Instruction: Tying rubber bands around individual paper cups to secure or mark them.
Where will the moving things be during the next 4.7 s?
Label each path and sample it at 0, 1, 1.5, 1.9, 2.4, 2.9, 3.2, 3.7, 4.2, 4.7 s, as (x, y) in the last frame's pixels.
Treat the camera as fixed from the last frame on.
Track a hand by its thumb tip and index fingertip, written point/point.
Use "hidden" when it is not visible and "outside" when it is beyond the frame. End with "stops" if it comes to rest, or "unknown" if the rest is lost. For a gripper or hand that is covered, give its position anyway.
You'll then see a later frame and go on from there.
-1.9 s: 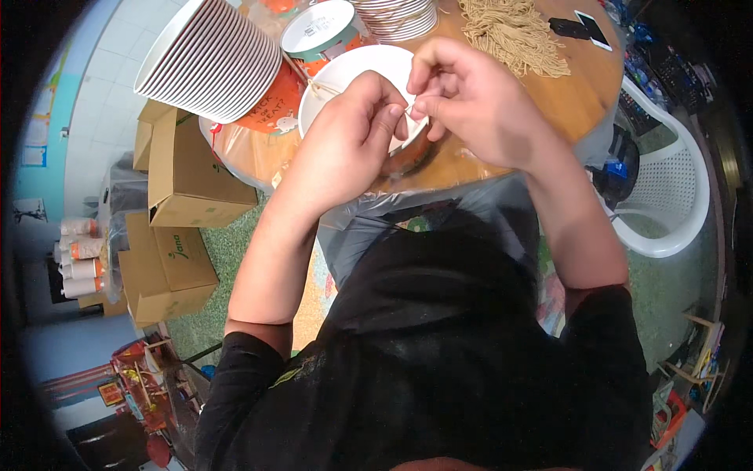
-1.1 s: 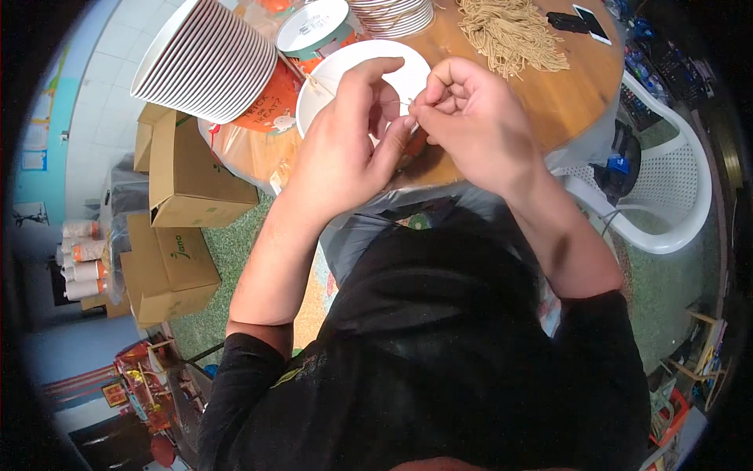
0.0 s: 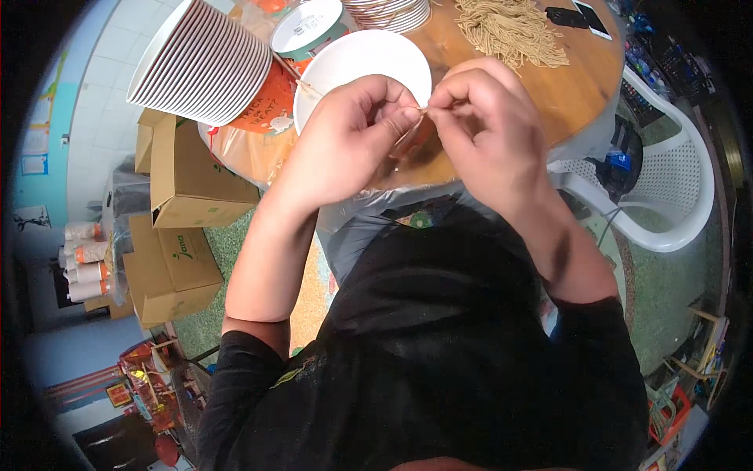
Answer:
orange Halloween paper bucket: (362, 78) (364, 72) (380, 79) (379, 79) (382, 91) (377, 96) (372, 97) (373, 97) (368, 97) (366, 98)
tan string: (424, 111) (426, 103) (405, 99) (411, 85) (436, 77) (428, 79) (425, 80) (424, 93) stops
left hand: (415, 110)/(414, 116) (413, 96)/(413, 91) (412, 99)/(405, 79) (402, 84)/(406, 60) (432, 73)/(425, 55) (422, 97)/(421, 70) (419, 92)/(412, 68) (420, 98)/(409, 65) (423, 100)/(419, 74) (421, 97)/(420, 75)
right hand: (438, 110)/(441, 96) (443, 112)/(441, 111) (453, 115)/(448, 106) (432, 84)/(424, 75) (424, 94)/(420, 98) (432, 90)/(422, 92) (430, 86)/(422, 86) (433, 88)/(425, 83) (439, 89)/(427, 83) (434, 92)/(422, 89)

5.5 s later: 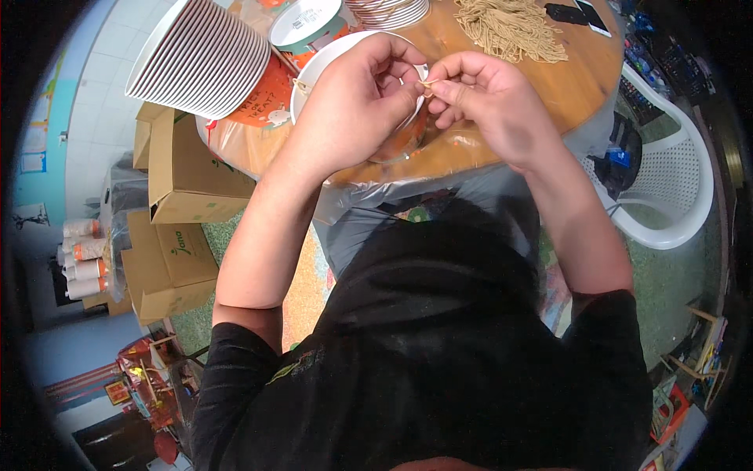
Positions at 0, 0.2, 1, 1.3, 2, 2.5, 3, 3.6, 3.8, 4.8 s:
orange Halloween paper bucket: (365, 89) (364, 89) (367, 95) (364, 89) (355, 80) (401, 81) (362, 2) (305, 30) (306, 40) (299, 34)
orange Halloween paper bucket: (155, 46) (155, 46) (155, 46) (155, 46) (155, 46) (155, 46) (155, 46) (155, 46) (155, 46) (127, 79)
tan string: (428, 84) (425, 84) (427, 113) (429, 110) (426, 122) (333, 100) hidden hidden hidden hidden
left hand: (420, 80)/(419, 64) (418, 83)/(419, 66) (416, 87)/(429, 79) (425, 99)/(433, 92) (404, 103)/(402, 97) (378, 137)/(357, 105) (334, 92)/(311, 74) (295, 106)/(278, 95) (306, 117)/(287, 107) (317, 121)/(277, 103)
right hand: (433, 82)/(425, 81) (431, 89)/(427, 87) (438, 105)/(443, 102) (435, 109)/(442, 105) (439, 128)/(448, 122) (449, 142)/(509, 65) (382, 34)/outside (304, 39)/outside (297, 43)/(293, 1) (128, 65)/(145, 44)

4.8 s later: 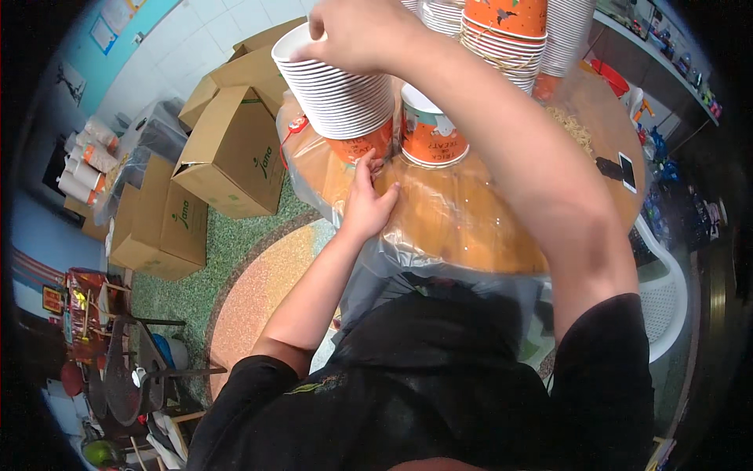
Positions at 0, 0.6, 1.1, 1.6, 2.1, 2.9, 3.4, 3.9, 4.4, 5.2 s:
orange Halloween paper bucket: (301, 45) (294, 25) (446, 133) (459, 184) (458, 178) (449, 177) (449, 177) (449, 177) (449, 177) (440, 175)
tan string: hidden hidden hidden hidden (540, 200) (521, 220) (492, 255) (506, 236) (503, 237) (473, 228)
right hand: (319, 37)/(335, 31) outside (500, 157)/(507, 141) (483, 231)/(480, 217) (547, 200)/(545, 191) (489, 252)/(494, 249) (461, 266)/(464, 261) (452, 264)/(461, 260) (452, 269)/(461, 265) (479, 233)/(479, 228)

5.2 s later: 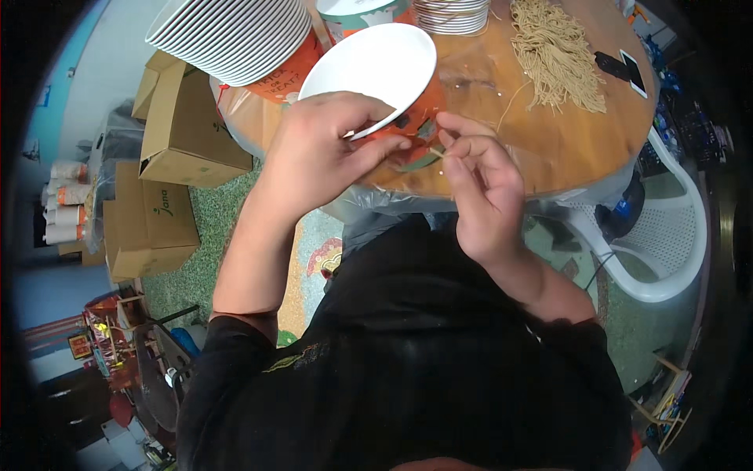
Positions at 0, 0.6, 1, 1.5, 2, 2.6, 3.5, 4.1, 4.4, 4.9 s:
orange Halloween paper bucket: (376, 88) (385, 89) (392, 86) (390, 83) (394, 81) (394, 79) (393, 79) (397, 76) (400, 75) (401, 71)
tan string: (438, 152) (432, 145) (438, 144) (433, 138) (429, 135) (435, 131) (450, 128) (440, 114) (443, 116) (439, 106)
left hand: (398, 149)/(390, 127) (407, 155)/(418, 118) (423, 144)/(424, 121) (418, 126)/(422, 122) (416, 123)/(407, 123) (424, 128)/(411, 138) (414, 112)/(413, 104) (422, 116)/(419, 90) (431, 115)/(428, 104) (431, 110)/(427, 108)
right hand: (447, 157)/(447, 151) (439, 151)/(444, 147) (438, 147)/(444, 145) (437, 144)/(439, 141) (434, 142)/(438, 140) (426, 140)/(431, 138) (477, 137)/(483, 126) (461, 93)/(466, 88) (450, 103)/(448, 93) (445, 134)/(453, 123)

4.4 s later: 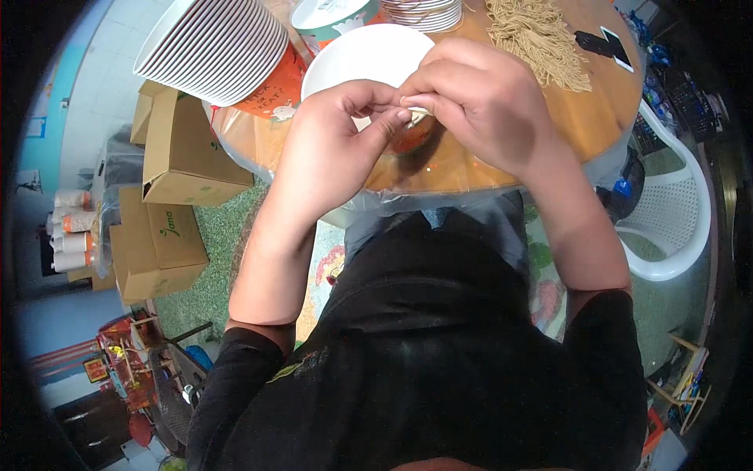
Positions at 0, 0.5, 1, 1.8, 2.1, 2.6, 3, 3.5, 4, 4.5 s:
tan string: (416, 112) (412, 103) (411, 99) (417, 111) (416, 100) (415, 104) (412, 118) (409, 92) (419, 96) (419, 97)
left hand: (405, 112)/(403, 102) (405, 107)/(402, 106) (403, 109)/(400, 104) (407, 120)/(409, 111) (403, 115)/(406, 108) (387, 124)/(394, 115) (386, 148)/(396, 137) (415, 105)/(410, 93) (411, 91)/(410, 94) (405, 90)/(409, 88)
right hand: (421, 98)/(417, 88) (422, 129)/(427, 117) (412, 119)/(419, 113) (421, 110)/(417, 112) (421, 104)/(417, 103) (438, 78)/(439, 74) (436, 75)/(434, 70) (429, 98)/(427, 82) (406, 136)/(404, 131) (411, 117)/(414, 115)

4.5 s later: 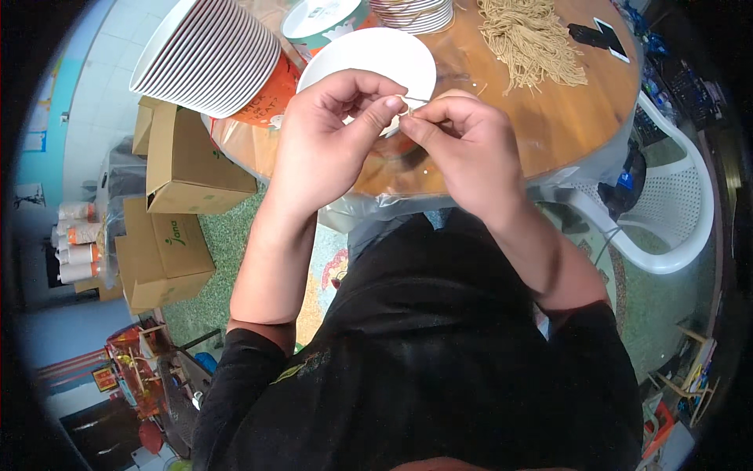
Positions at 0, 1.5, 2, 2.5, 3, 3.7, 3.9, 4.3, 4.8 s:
tan string: (412, 102) (397, 103) (399, 111) (401, 108) (404, 106) (399, 100) stops
left hand: (397, 96)/(401, 94) (399, 104)/(401, 100) (389, 102)/(395, 95) (386, 98)/(398, 94) (388, 104)/(396, 89) (388, 87)/(388, 82) (384, 87)/(392, 81) (386, 86)/(391, 76) (396, 88)/(393, 74)
right hand: (405, 123)/(408, 121) (404, 99)/(396, 105) (410, 109)/(412, 107) (411, 116)/(413, 109) (411, 112)/(418, 104) (413, 110)/(415, 106) (413, 112)/(417, 106) (410, 107)/(418, 105) (407, 105)/(418, 104)

